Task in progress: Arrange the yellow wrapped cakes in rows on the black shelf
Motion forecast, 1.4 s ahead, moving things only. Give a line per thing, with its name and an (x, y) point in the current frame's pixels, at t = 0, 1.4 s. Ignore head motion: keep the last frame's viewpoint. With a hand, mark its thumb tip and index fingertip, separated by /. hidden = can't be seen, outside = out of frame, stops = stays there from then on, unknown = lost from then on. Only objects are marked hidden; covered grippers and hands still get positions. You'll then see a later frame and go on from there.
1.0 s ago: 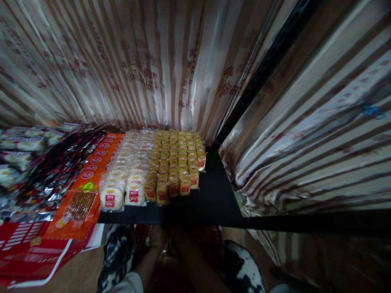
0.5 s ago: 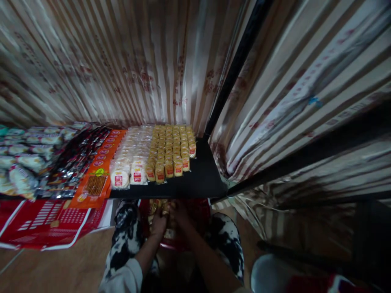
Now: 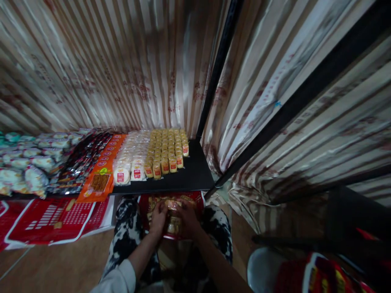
yellow wrapped cake: (172, 205) (188, 151)
right hand: (175, 204)/(176, 201) (189, 155)/(190, 151)

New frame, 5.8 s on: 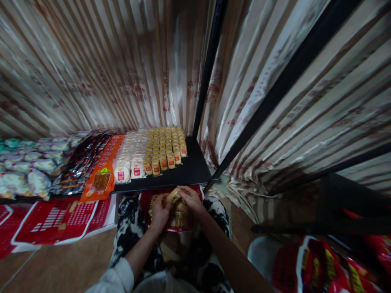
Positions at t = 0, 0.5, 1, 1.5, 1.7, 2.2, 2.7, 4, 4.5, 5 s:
yellow wrapped cake: (173, 195) (177, 185) (183, 178) (189, 154) (187, 153) stops
left hand: (169, 201)/(169, 196) (173, 195)/(173, 187) (179, 179)/(180, 166) (189, 167)/(188, 160) (189, 163)/(187, 158) stops
right hand: (177, 188)/(177, 189) (183, 182)/(182, 175) (186, 180)/(185, 171) unknown

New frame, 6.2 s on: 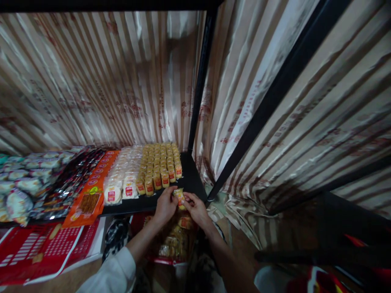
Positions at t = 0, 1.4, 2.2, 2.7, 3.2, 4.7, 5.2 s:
yellow wrapped cake: (180, 199) (184, 149) stops
left hand: (175, 197)/(178, 188) (179, 146)/(184, 145) (178, 148)/(183, 148) (179, 147)/(183, 145) (181, 153)/(187, 151) (155, 228)/(157, 222) (155, 229)/(160, 223)
right hand: (182, 201)/(181, 195) (185, 150)/(186, 147) (183, 152)/(182, 151) (183, 152)/(184, 149) (188, 159)/(188, 157) unknown

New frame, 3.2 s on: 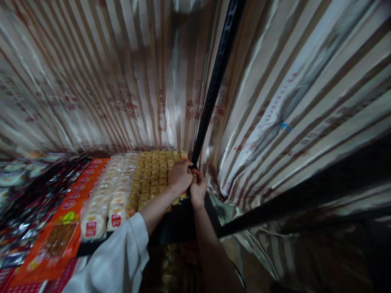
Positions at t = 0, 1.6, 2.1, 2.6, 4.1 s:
yellow wrapped cake: hidden hidden hidden (171, 279) (187, 163)
left hand: (186, 169)/(194, 166) (150, 265)/(153, 253) (150, 274)/(156, 262) (166, 271)/(163, 256) (181, 161)/(187, 160)

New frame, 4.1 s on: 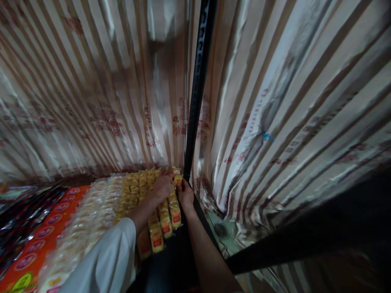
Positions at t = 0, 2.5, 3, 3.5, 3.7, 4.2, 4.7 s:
right hand: (180, 184)/(182, 178) outside unknown

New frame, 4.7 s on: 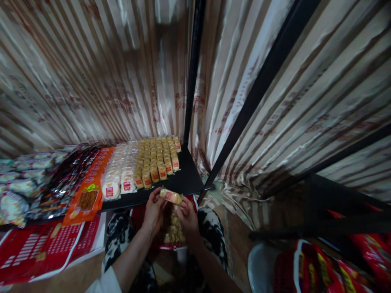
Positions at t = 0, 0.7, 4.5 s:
yellow wrapped cake: (171, 196) (185, 165) (179, 149)
left hand: (167, 195)/(161, 190) (183, 173)/(181, 168) (155, 230)/(158, 226)
right hand: (176, 206)/(180, 197) (186, 163)/(190, 158) unknown

